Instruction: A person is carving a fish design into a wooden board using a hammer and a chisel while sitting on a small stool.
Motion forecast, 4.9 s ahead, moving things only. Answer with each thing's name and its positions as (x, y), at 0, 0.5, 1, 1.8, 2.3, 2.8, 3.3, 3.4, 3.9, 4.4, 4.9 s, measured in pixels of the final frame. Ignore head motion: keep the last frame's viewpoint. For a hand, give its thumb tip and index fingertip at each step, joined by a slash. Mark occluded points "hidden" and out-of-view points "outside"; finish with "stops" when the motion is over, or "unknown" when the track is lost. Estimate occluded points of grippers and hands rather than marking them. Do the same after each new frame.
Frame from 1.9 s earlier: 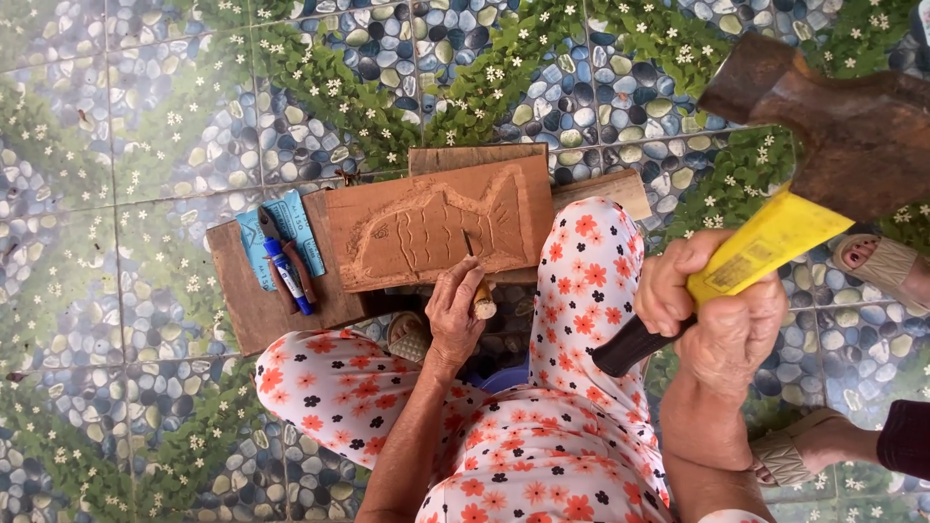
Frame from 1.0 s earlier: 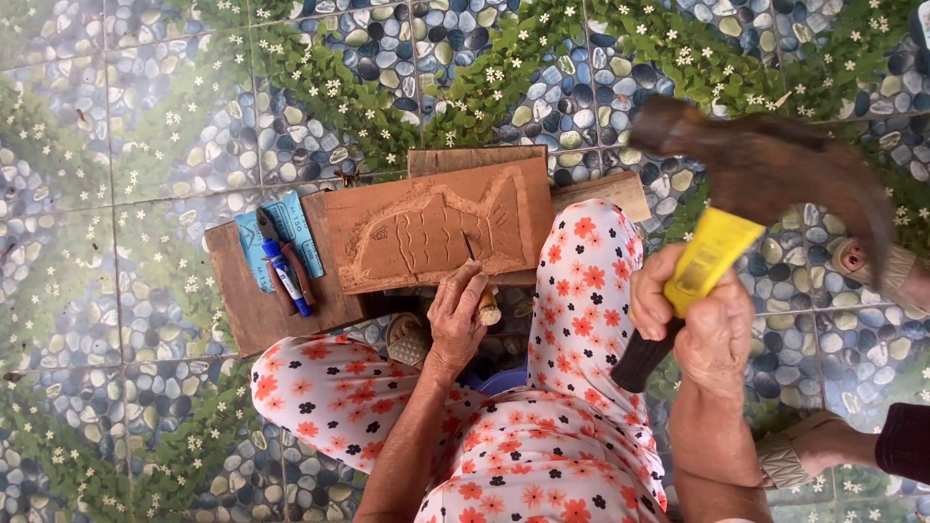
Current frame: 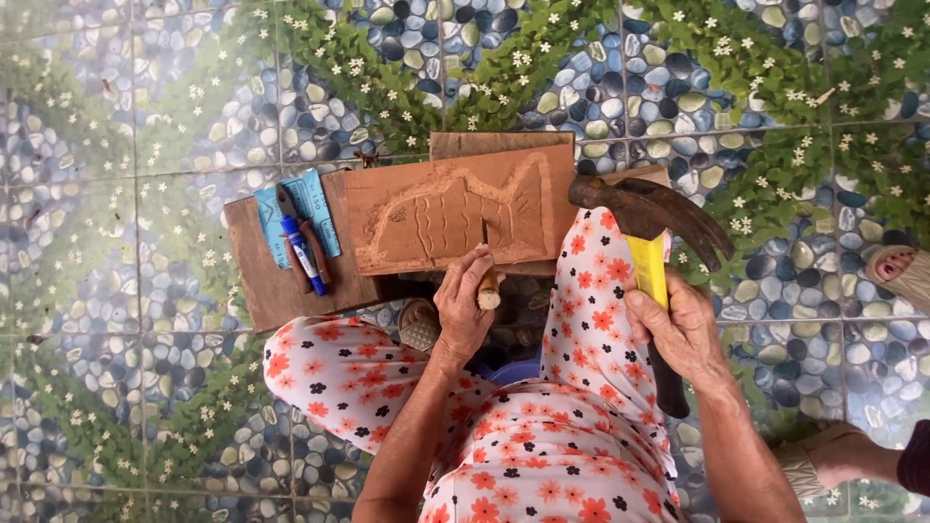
claw hammer with yellow and black handle: (650, 276) (614, 278) (626, 276) (613, 252) (517, 72) (481, 45) (498, 53) (497, 40) (515, 62) (529, 70) (596, 172)
chisel with wooden handle: (487, 270) (434, 229) (436, 166) (440, 165) (448, 159) (459, 159) (464, 158) (464, 158) (472, 158) (473, 159) (447, 185)
left hand: (505, 274)/(493, 255) (440, 231)/(422, 213) (433, 152)/(426, 154) (433, 144)/(427, 142) (448, 142)/(441, 128) (460, 145)/(454, 127) (467, 146)/(460, 126) (469, 146)/(464, 130) (479, 145)/(475, 131) (480, 146)/(478, 129) (464, 189)/(449, 176)
right hand: (631, 296)/(622, 298) (599, 289)/(599, 308) (610, 273)/(610, 288) (600, 264)/(609, 277) (501, 74)/(516, 96) (457, 51)/(482, 59) (481, 59)/(506, 79) (475, 42)/(501, 66) (505, 69)/(524, 87) (517, 76)/(536, 99) (590, 185)/(590, 205)

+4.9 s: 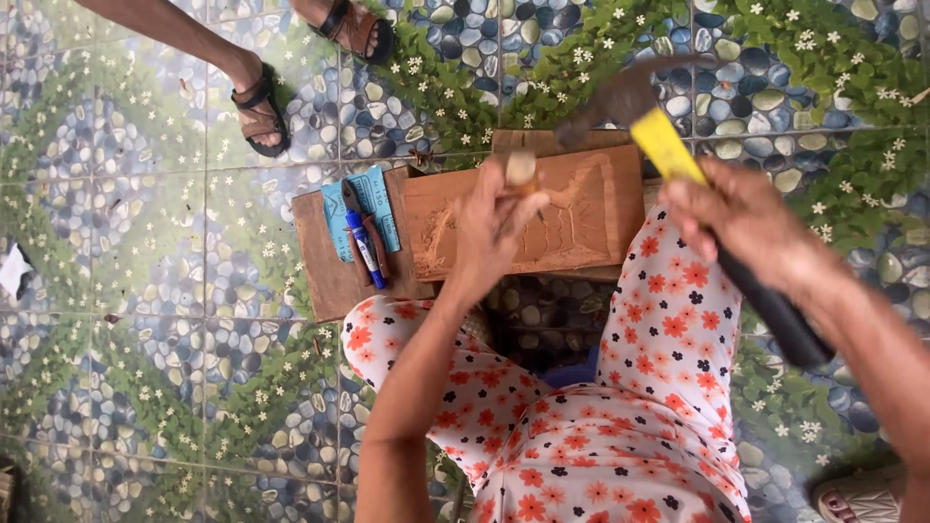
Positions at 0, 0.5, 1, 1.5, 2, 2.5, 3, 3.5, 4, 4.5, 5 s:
claw hammer with yellow and black handle: (683, 174) (705, 306) (707, 310) (703, 313) (684, 307) (679, 304) (675, 303) (677, 303) (676, 302) (671, 319) (652, 380)
chisel with wooden handle: (525, 186) (540, 297) (504, 280) (494, 289) (484, 278) (475, 273) (498, 278) (531, 260) (536, 255) (550, 263) (553, 256)
left hand: (543, 190)/(526, 176) (554, 301)/(545, 303) (497, 256)/(494, 255) (493, 274)/(486, 272) (492, 275)/(471, 269) (475, 269)/(456, 269) (510, 276)/(487, 273) (549, 266)/(536, 256) (552, 263)/(543, 254) (570, 285)/(561, 253) (556, 270)/(564, 247)
right hand: (676, 188)/(672, 209) (695, 321)/(682, 298) (689, 314)/(686, 323) (685, 314)/(680, 319) (674, 311)/(665, 316) (670, 312)/(663, 317) (666, 312)/(659, 311) (666, 314)/(659, 313) (664, 314)/(657, 315) (661, 336)/(658, 329) (665, 384)/(647, 359)

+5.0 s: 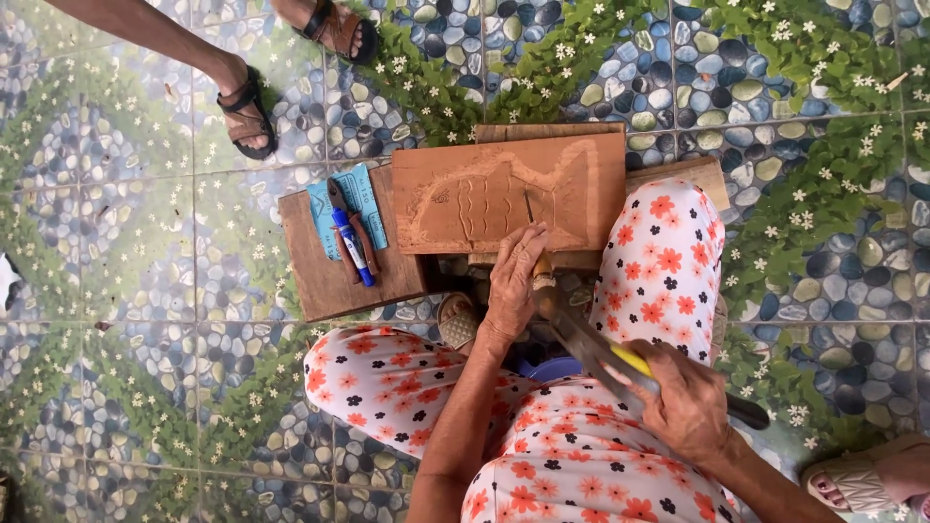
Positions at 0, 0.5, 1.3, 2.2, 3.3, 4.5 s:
left hand: (540, 259)/(547, 234) (528, 263)/(544, 232) (519, 265)/(547, 238) (523, 251)/(548, 232) (531, 254)/(550, 234) (554, 257)/(548, 243)
right hand: (650, 367)/(631, 342) (624, 349)/(617, 327) (623, 363)/(619, 338) (625, 357)/(617, 337) (625, 366)/(621, 342) (628, 351)/(615, 332)

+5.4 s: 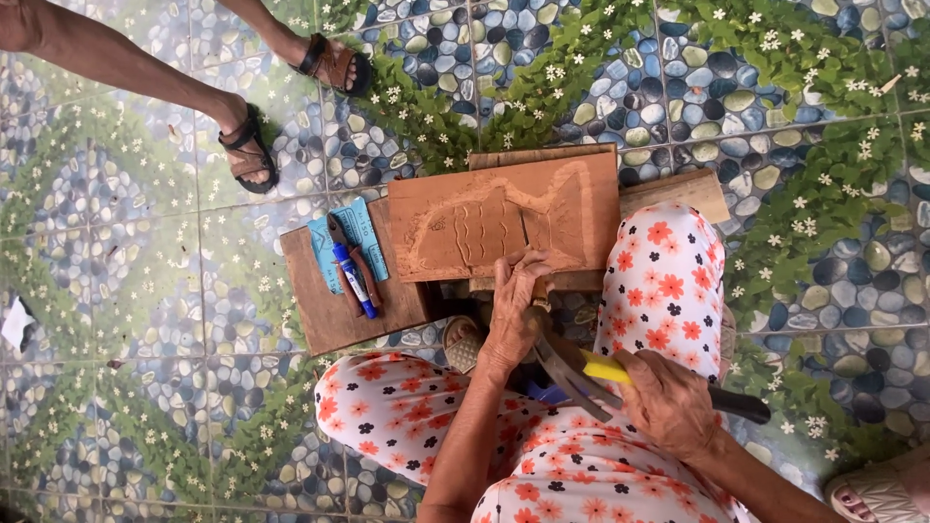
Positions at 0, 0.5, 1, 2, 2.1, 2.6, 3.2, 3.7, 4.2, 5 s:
claw hammer with yellow and black handle: (622, 372) (626, 383) (631, 367) (671, 358) (666, 359) (662, 296) (570, 260) (456, 251) (419, 258) (445, 227)
chisel with wooden handle: (530, 264) (531, 265) (521, 262) (437, 309) (438, 295) (445, 291) (448, 294) (435, 299) (432, 286) (428, 270)
left hand: (536, 289)/(554, 271) (525, 305)/(551, 270) (535, 291)/(535, 263) (444, 308)/(440, 299) (438, 293)/(433, 282) (439, 294)/(427, 288) (440, 299)/(425, 293) (439, 294)/(421, 288) (444, 298)/(431, 296) (451, 274)/(426, 261)
right hand: (620, 376)/(618, 351) (621, 391)/(621, 359) (633, 370)/(632, 339) (664, 379)/(653, 364) (662, 380)/(652, 360) (665, 312)/(653, 282) (523, 268)/(529, 262) (414, 281)/(422, 268) (381, 293)/(388, 282) (411, 261)/(420, 256)

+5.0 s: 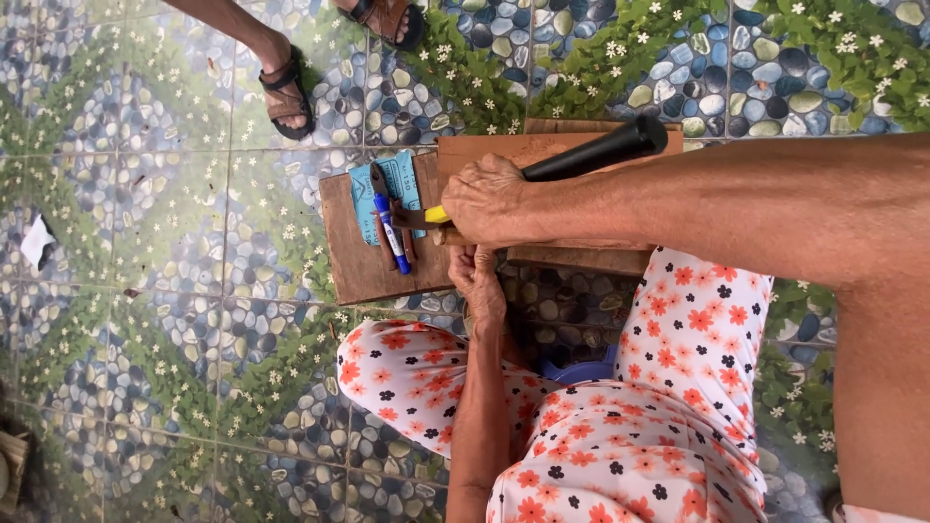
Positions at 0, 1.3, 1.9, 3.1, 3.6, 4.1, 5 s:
claw hammer with yellow and black handle: (501, 189) (488, 181) (505, 184) (493, 212) (488, 210) (458, 210) (479, 218)
left hand: (485, 244)/(461, 228) (491, 229)/(479, 218) (494, 236)/(468, 223) (493, 251)/(494, 278) (487, 263)/(492, 280) (462, 275)/(479, 290) (498, 254)/(498, 266)
right hand: (462, 219)/(470, 216) (443, 211)/(446, 190) (462, 215)/(468, 197) (450, 238)/(451, 228) (448, 234)/(455, 234) (438, 235)/(439, 229) (448, 243)/(453, 253)

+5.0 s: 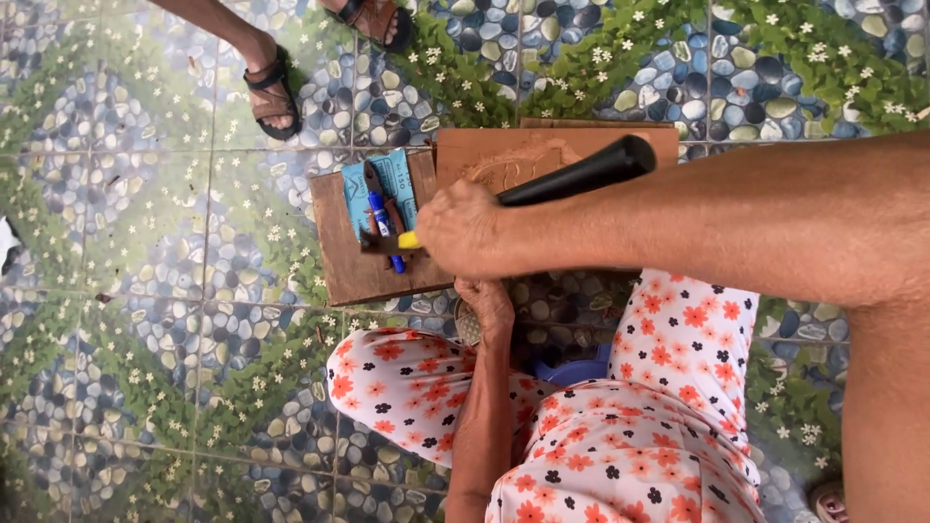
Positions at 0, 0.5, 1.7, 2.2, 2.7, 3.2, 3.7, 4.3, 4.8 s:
claw hammer with yellow and black handle: (472, 215) (473, 210) (642, 240) (652, 348) (633, 346) (605, 304) (620, 290) stops
chisel with wooden handle: hidden hidden (448, 274) (473, 177) (505, 182) (546, 234) (616, 294) (639, 222) (606, 213)
wooden board with carved fish: (557, 173) (557, 173) (557, 173) (557, 180) (557, 196) stops
left hand: (488, 254)/(488, 266) (487, 255)/(488, 265) (446, 267)/(438, 263) (501, 171)/(504, 139) (540, 179)/(537, 142) (604, 235)/(578, 213) (671, 356)/(675, 346) (585, 256)/(578, 237) (589, 245)/(573, 234)
right hand: (442, 241)/(447, 250) (443, 237)/(445, 231) (615, 243)/(612, 243) (656, 362)/(650, 342) (610, 352)/(603, 332) (573, 278)/(581, 265) (625, 273)/(616, 289) (624, 216)/(616, 205) (587, 203)/(586, 195)

